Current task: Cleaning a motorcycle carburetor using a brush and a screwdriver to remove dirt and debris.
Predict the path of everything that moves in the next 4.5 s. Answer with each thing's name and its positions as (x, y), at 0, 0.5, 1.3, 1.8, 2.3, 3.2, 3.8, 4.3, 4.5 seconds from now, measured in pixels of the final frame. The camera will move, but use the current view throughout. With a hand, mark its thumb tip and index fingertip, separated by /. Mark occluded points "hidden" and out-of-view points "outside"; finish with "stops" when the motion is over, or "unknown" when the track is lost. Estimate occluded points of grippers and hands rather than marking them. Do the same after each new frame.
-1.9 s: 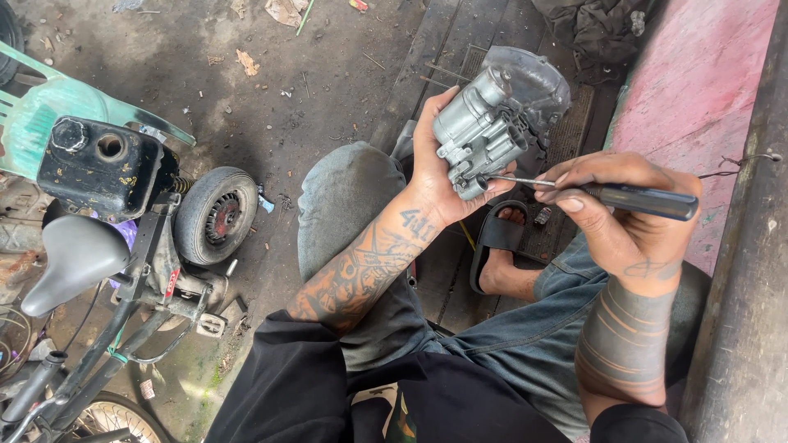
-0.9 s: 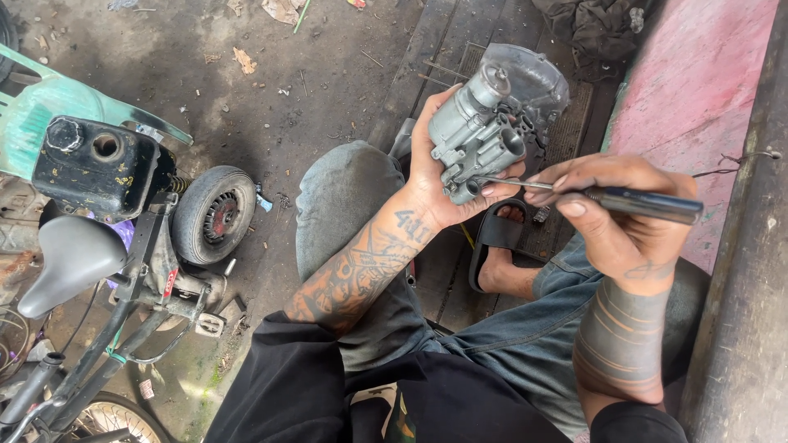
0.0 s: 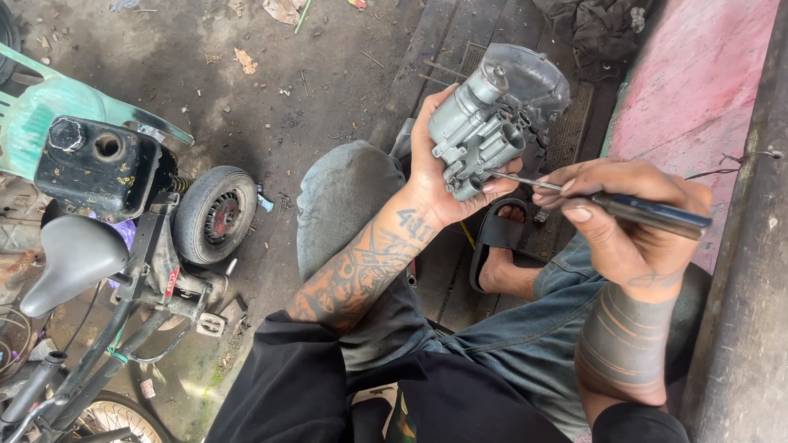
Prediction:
silver metal carburetor: (474, 133) (469, 130) (470, 131) (471, 132) (464, 130) (486, 130) stops
black-handled screwdriver: (616, 204) (609, 197) (604, 202) (614, 206) (607, 203) (602, 200) (594, 207) (579, 197) (621, 183)
left hand: (449, 89)/(500, 112) (445, 101)/(507, 123) (439, 104)/(503, 135) (447, 102)/(515, 120) (435, 97)/(501, 112) (439, 93)/(480, 93) (441, 90)/(485, 97) (454, 87)/(492, 92) (450, 86)/(488, 90)
right hand: (564, 210)/(576, 186) (561, 203)/(573, 184) (556, 209)/(568, 188) (566, 215)/(573, 197) (564, 206)/(573, 191) (561, 208)/(569, 188) (549, 216)/(557, 202) (539, 206)/(546, 182) (571, 188)/(587, 166)

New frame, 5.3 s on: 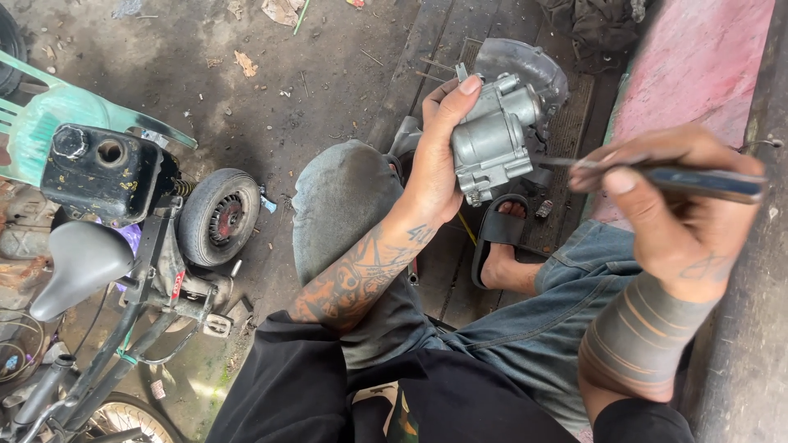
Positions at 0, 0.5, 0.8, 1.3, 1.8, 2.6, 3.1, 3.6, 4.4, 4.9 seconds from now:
silver metal carburetor: (495, 138) (493, 137) (500, 148) (509, 159) (511, 158) (512, 158) (503, 174) (506, 180) (510, 179) (501, 179)
black-handled screwdriver: (660, 176) (682, 158) (741, 143) (716, 178) (739, 154) (731, 151) (719, 183) (722, 190) (750, 190) (718, 168)
left hand: (461, 93)/(467, 85) (457, 98)/(474, 77) (479, 118)/(473, 66) (498, 139)/(488, 68) (501, 141)/(488, 71) (498, 141)/(491, 73) (487, 153)/(515, 76) (492, 159)/(523, 82) (503, 151)/(525, 85) (489, 149)/(523, 82)
right hand: (607, 178)/(619, 159) (638, 152)/(660, 137) (723, 141)/(728, 120) (669, 171)/(687, 153) (729, 139)/(747, 131) (713, 136)/(715, 143) (704, 184)/(713, 163) (696, 197)/(702, 172) (735, 176)/(733, 166) (711, 161)/(707, 156)

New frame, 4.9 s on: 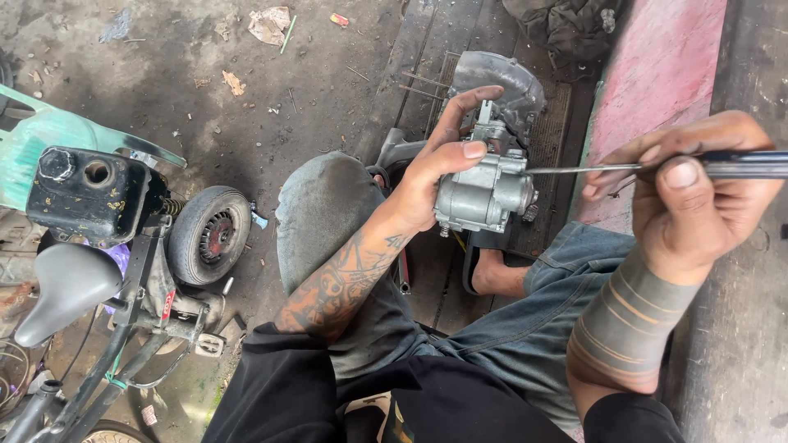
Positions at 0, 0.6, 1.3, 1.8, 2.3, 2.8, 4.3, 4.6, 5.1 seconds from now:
silver metal carburetor: (484, 182) (481, 188) (480, 193) (481, 200) (481, 202) (482, 203) (478, 212) stops
black-handled screwdriver: (683, 165) (692, 173) (690, 173) (686, 173) (686, 182) (689, 180) (691, 190) (687, 188) (673, 192)
left hand: (470, 154)/(501, 90) (464, 162)/(505, 89) (462, 164)/(515, 95) (466, 174)/(522, 95) (465, 177)/(525, 94) (467, 181)/(526, 97) (460, 179)/(535, 108) (453, 163)/(546, 122) (448, 148)/(554, 124)
right hand: (676, 159)/(673, 154) (701, 173)/(694, 158) (709, 178)/(696, 160) (684, 171)/(672, 165) (689, 185)/(677, 175) (692, 185)/(677, 174) (688, 198)/(679, 180) (675, 198)/(670, 175) (643, 207)/(637, 178)

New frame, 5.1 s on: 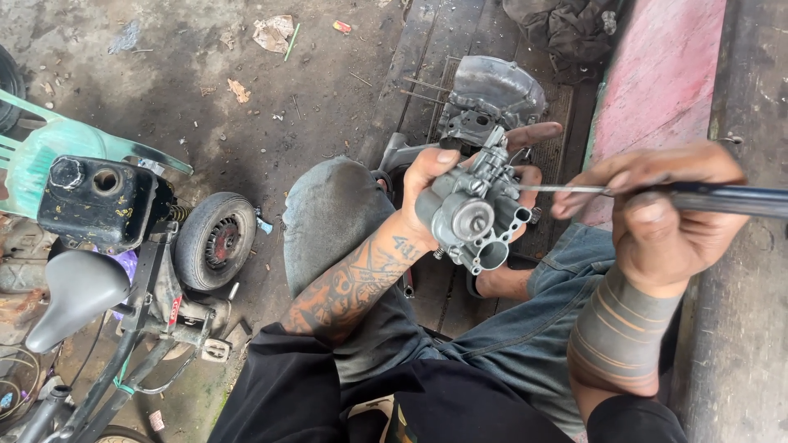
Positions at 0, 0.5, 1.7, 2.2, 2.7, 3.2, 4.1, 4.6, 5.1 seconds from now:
silver metal carburetor: (474, 213) (475, 228) (472, 242) (472, 241) (480, 240) (482, 241) (476, 238) (471, 235) (464, 224)
black-handled screwdriver: (669, 196) (654, 207) (669, 191) (668, 193) (638, 220) (646, 210) (654, 200) (627, 213) (592, 242)
left hand: (447, 154)/(552, 130) (456, 188)/(555, 129) (455, 208)/(565, 141) (455, 206)/(562, 138) (468, 202)/(562, 143) (474, 205)/(563, 144) (462, 201)/(556, 139) (459, 195)/(555, 131) (446, 184)/(547, 122)
right hand: (639, 211)/(633, 182) (608, 202)/(622, 193) (651, 201)/(654, 178) (655, 201)/(652, 178) (606, 227)/(616, 210) (610, 210)/(614, 203) (612, 202)/(620, 185) (590, 219)/(596, 202) (540, 248)/(558, 232)

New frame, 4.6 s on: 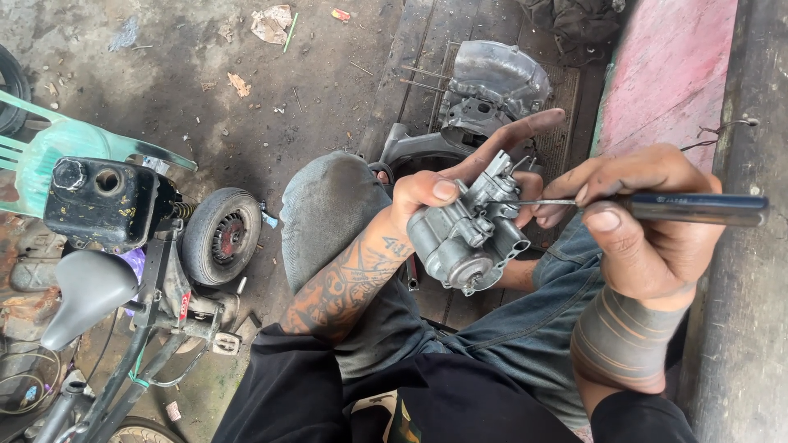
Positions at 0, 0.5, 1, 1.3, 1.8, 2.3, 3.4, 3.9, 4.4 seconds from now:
silver metal carburetor: (468, 231) (460, 220) (467, 225) (461, 226) (459, 230) (466, 225) (461, 224) (471, 220) (446, 215)
black-handled screwdriver: (633, 206) (595, 237) (629, 215) (614, 227) (663, 206) (665, 195) (667, 190) (678, 160) (706, 142)
left hand: (452, 191)/(556, 118) (438, 180)/(547, 110) (450, 187)/(555, 114) (445, 191)/(551, 117) (439, 191)/(554, 123) (454, 175)/(562, 137) (451, 165)/(561, 144) (461, 158)/(561, 150) (424, 150)/(546, 134)
right hand: (593, 212)/(600, 194) (540, 244)/(558, 227) (584, 230)/(586, 210) (576, 250)/(568, 232) (619, 212)/(636, 187) (625, 205)/(640, 182) (627, 206)/(639, 177) (638, 168)/(663, 144) (705, 145)/(706, 127)

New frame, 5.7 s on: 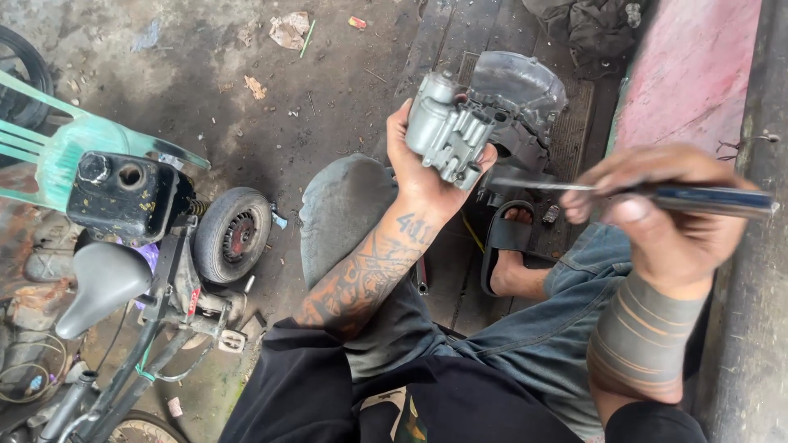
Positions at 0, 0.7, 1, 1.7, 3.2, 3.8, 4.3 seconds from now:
silver metal carburetor: (448, 132) (452, 135) (455, 143) (456, 141) (464, 144) stops
black-handled screwdriver: (646, 196) (599, 175) (587, 185) (584, 204) (575, 209) (582, 206) (589, 209)
left hand: (409, 103)/(459, 94) (412, 111)/(464, 108) (420, 106)/(472, 109) (420, 112)/(484, 121) (415, 115)/(461, 108) (422, 116)/(467, 115) (422, 118)/(469, 115)
right hand: (615, 206)/(610, 182) (568, 177)/(573, 160) (553, 189)/(556, 171) (540, 213)/(548, 196) (532, 219)/(540, 199) (540, 211)/(548, 195) (543, 216)/(548, 200)

